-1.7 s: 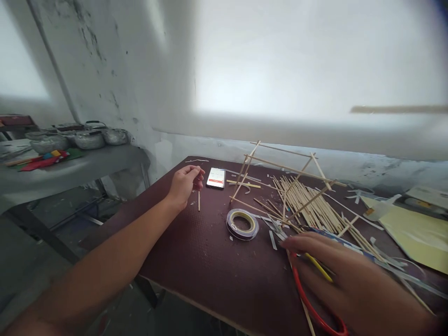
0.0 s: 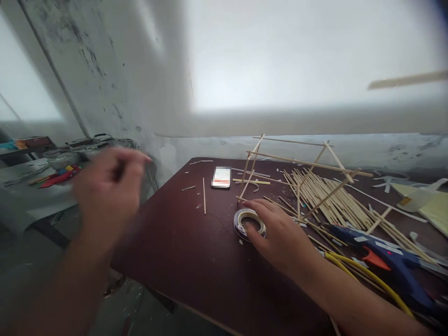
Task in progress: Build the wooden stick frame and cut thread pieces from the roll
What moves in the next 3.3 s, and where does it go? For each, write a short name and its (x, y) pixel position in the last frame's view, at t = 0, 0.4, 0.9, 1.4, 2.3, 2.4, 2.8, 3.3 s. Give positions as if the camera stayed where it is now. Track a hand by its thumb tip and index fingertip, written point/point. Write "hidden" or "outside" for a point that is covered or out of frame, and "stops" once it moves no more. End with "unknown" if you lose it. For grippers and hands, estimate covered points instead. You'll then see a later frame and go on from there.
thin purple thread piece: hidden hidden hidden hidden (187, 262) (187, 262) (229, 244) (259, 207)
left hand: (138, 161)/(149, 161) (222, 225)/(220, 236) (217, 241)/(215, 252) (221, 235)/(219, 244) (235, 271)/(237, 275) (230, 274)/(233, 276) (233, 243)/(235, 251) (261, 206)/(260, 210)
right hand: (250, 220)/(242, 203) (252, 221)/(242, 211) (251, 224)/(241, 215) (249, 226)/(240, 215) (254, 225)/(241, 218) (253, 226)/(240, 218) (259, 219)/(249, 212) (261, 205)/(260, 204)

